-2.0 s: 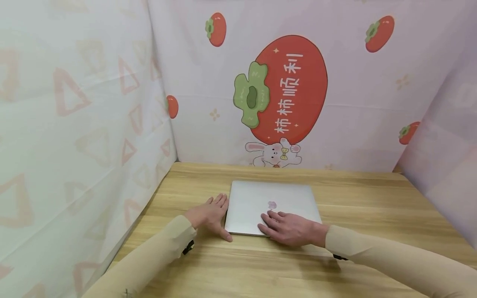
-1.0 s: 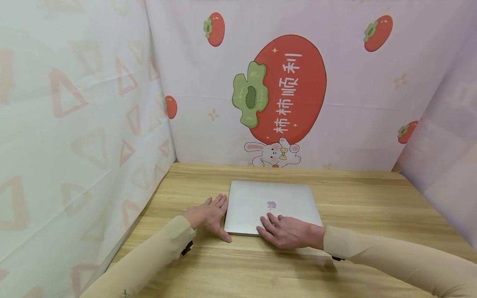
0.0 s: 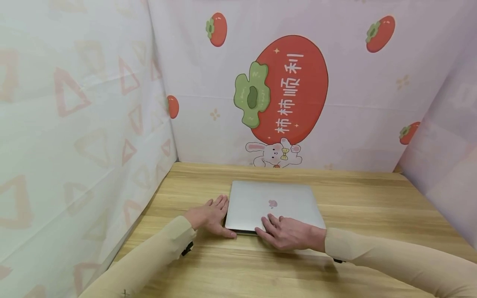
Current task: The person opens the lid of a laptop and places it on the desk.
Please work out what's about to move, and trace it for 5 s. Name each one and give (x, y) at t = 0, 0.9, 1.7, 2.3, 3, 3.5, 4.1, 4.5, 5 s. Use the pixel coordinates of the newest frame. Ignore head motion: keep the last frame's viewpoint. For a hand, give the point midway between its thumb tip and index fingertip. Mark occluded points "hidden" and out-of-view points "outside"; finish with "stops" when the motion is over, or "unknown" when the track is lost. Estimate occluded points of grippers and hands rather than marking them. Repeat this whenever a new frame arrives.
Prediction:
right hand: (263, 234) (264, 231) (265, 228) (265, 221) (270, 214) (269, 209) (269, 202) (269, 196) (268, 190)

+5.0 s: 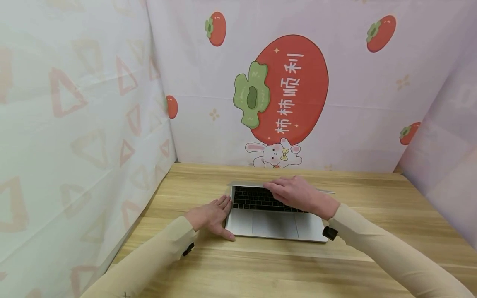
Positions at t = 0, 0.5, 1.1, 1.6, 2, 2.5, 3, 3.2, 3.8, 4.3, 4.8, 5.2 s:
silver laptop: (275, 209) (275, 207) (276, 205) (275, 202) (275, 199) (276, 198) (276, 196) (276, 195) (276, 193) stops
right hand: (268, 192) (269, 186) (272, 178) (275, 171) (277, 165) (278, 163) (281, 158) (283, 156) (288, 151) (290, 148) (293, 144) (295, 143)

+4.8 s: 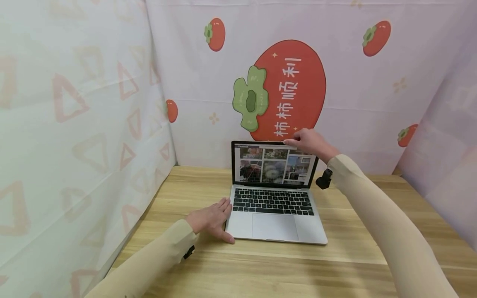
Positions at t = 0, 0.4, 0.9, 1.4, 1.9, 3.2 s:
right hand: (292, 146) (293, 145) (294, 142) (295, 139) (299, 139) (305, 138)

